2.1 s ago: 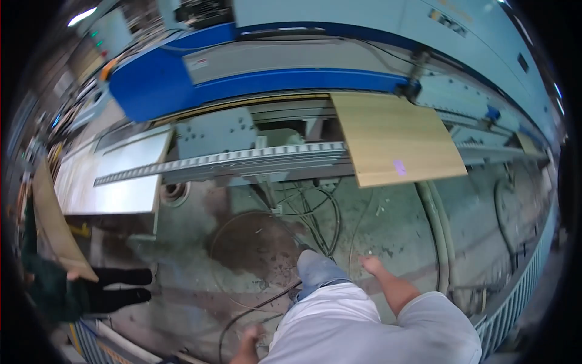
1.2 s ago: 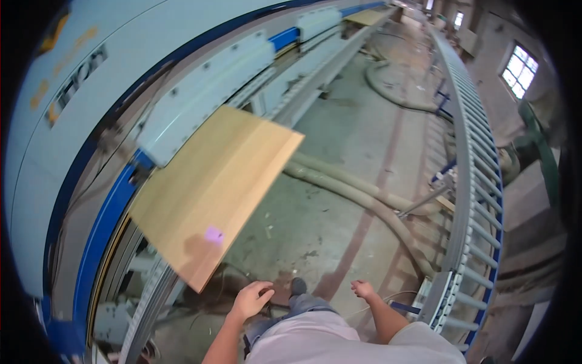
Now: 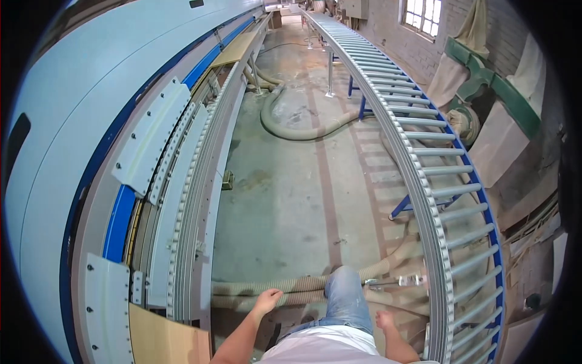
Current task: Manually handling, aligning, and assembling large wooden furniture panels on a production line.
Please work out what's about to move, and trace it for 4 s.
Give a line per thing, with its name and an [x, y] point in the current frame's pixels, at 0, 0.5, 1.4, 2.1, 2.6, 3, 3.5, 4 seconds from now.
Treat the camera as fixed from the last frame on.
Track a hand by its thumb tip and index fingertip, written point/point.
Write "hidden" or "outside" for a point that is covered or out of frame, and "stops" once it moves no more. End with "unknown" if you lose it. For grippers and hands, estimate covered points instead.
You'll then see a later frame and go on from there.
left hand: [281, 293]/[280, 294] [278, 225]/[275, 229] [277, 82]/[279, 85] [272, 95]/[274, 98] [278, 64]/[277, 67] [281, 54]/[281, 56] [283, 51]/[283, 53] [281, 35]/[281, 37]
right hand: [376, 312]/[375, 315] [366, 206]/[364, 209] [346, 116]/[347, 119] [311, 58]/[311, 61] [318, 69]/[319, 72] [319, 67]/[319, 68] [307, 42]/[308, 43] [308, 42]/[308, 42]

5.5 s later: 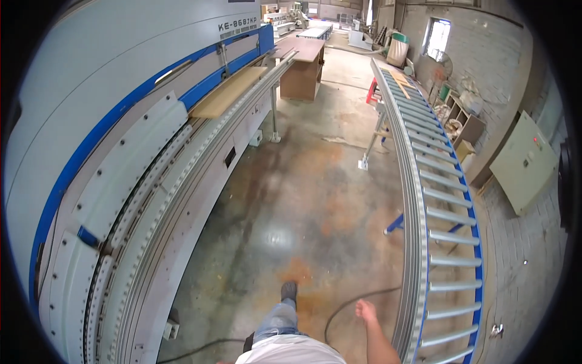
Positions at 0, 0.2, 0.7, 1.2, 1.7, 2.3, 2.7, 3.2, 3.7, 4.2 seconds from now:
left hand: [235, 345]/[234, 345] [245, 301]/[242, 303] [291, 172]/[290, 177] [293, 164]/[292, 167] [324, 67]/[322, 66] [319, 63]/[313, 59] [323, 56]/[318, 53] [322, 53]/[318, 50] [322, 51]/[319, 50] [317, 50]/[312, 50]
right hand: [358, 304]/[355, 307] [350, 302]/[350, 306] [364, 222]/[366, 227] [363, 141]/[363, 144] [365, 120]/[363, 122] [364, 86]/[363, 89] [363, 89]/[362, 93] [343, 58]/[343, 59] [315, 45]/[314, 45] [308, 46]/[307, 47]

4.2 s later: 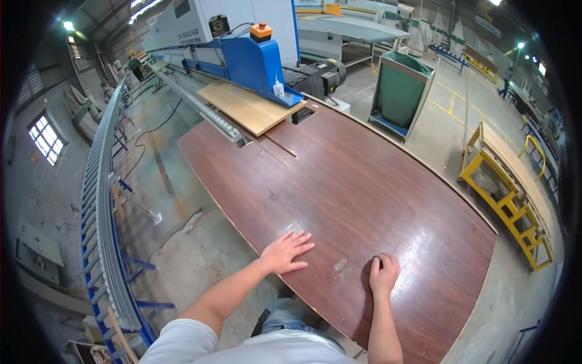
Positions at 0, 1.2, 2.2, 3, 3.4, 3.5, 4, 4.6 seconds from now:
short light oak panel with purple sticker: [247, 106] [247, 106] [247, 106] [247, 106] [247, 106] [247, 106] [301, 148] [313, 169]
left hand: [306, 264]/[312, 242] [304, 245]/[301, 230] [302, 244]/[298, 230] [306, 255]/[303, 236] [310, 247]/[312, 225] [302, 223]/[298, 206] [259, 153]/[262, 159] [260, 151]/[265, 155]
right hand: [376, 260]/[379, 257] [411, 299]/[418, 292] [411, 299]/[418, 292] [360, 188]/[372, 185] [370, 169]/[370, 176] [371, 170]/[370, 177] [383, 190]/[379, 196] [410, 225]/[401, 235]

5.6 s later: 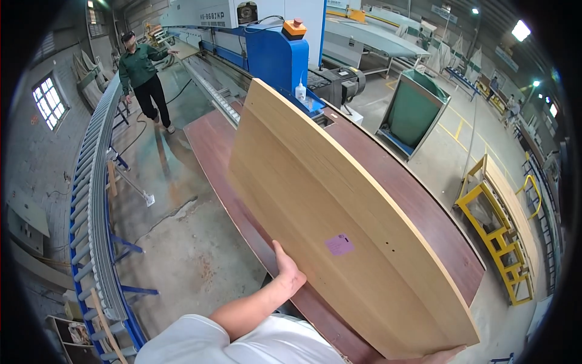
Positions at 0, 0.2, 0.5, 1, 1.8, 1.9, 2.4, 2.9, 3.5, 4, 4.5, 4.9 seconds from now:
short light oak panel with purple sticker: [341, 227] [339, 246] [322, 271] [325, 263] [327, 268] [329, 269] [329, 277] [354, 315] [365, 303] [357, 288] [329, 262] [329, 253]
left hand: [275, 241]/[298, 236] [281, 251]/[304, 243] [276, 256]/[302, 245] [262, 262]/[287, 253] [247, 271]/[269, 264] [247, 270]/[268, 264] [254, 268]/[277, 262] [272, 233]/[289, 234] [297, 233]/[310, 237] [272, 227]/[275, 215] [227, 120]/[237, 122] [234, 117]/[241, 120]
right hand: [462, 347]/[464, 341] [467, 357]/[469, 346] outside/[465, 353] [470, 353]/[468, 341] [462, 334]/[457, 326] [460, 333]/[454, 325] [455, 349]/[451, 341] outside/[446, 354] outside/[442, 360] outside outside/[474, 360] outside/[475, 359]

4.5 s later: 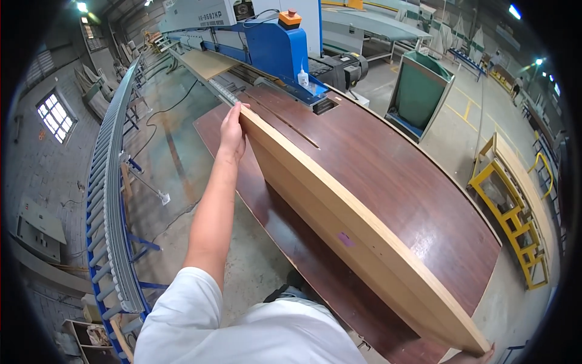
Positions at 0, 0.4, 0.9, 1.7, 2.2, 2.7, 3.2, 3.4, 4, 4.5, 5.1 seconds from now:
short light oak panel with purple sticker: [341, 227] [339, 218] [366, 244] [396, 276] [369, 258] [357, 283] [175, 349] [116, 342] [89, 338] [90, 336] [128, 336]
left hand: [238, 104]/[248, 106] [244, 101]/[251, 104] [296, 132]/[285, 134] [391, 253]/[367, 213] [416, 285]/[394, 255] [413, 362]/[342, 362] outside/[108, 361] [75, 331]/[81, 334] [72, 344]/[83, 356] [78, 346]/[88, 355] [116, 338]/[125, 343]
right hand: [492, 352]/[494, 340] [493, 353]/[495, 339] [491, 353]/[491, 348] outside/[477, 347] [454, 350]/[455, 338] [448, 318]/[442, 291] [296, 329]/[273, 302] [199, 322]/[195, 306] [119, 322]/[123, 321] [107, 322]/[112, 322] [135, 319]/[141, 317]

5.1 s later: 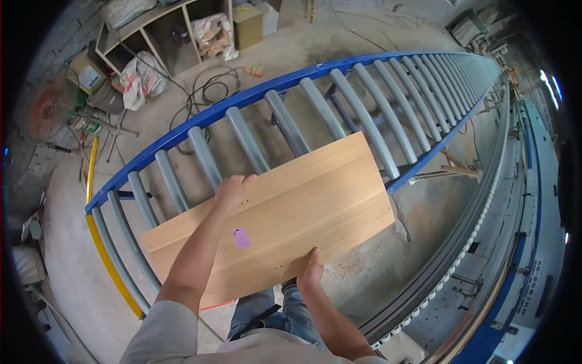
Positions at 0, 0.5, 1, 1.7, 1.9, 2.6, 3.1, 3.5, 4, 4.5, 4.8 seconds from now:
short light oak panel with purple sticker: [273, 218] [272, 197] [272, 190] [277, 183] [276, 179] [301, 357] stops
left hand: [256, 176]/[246, 186] [263, 151]/[256, 158] [271, 148]/[269, 147] [263, 212]/[254, 184] [248, 211]/[243, 185] [419, 330]/[430, 327] outside outside outside outside outside
right hand: [316, 249]/[316, 246] [321, 209]/[320, 210] [326, 200]/[323, 203] [302, 238]/[310, 234] [273, 283]/[275, 274] outside outside outside stops

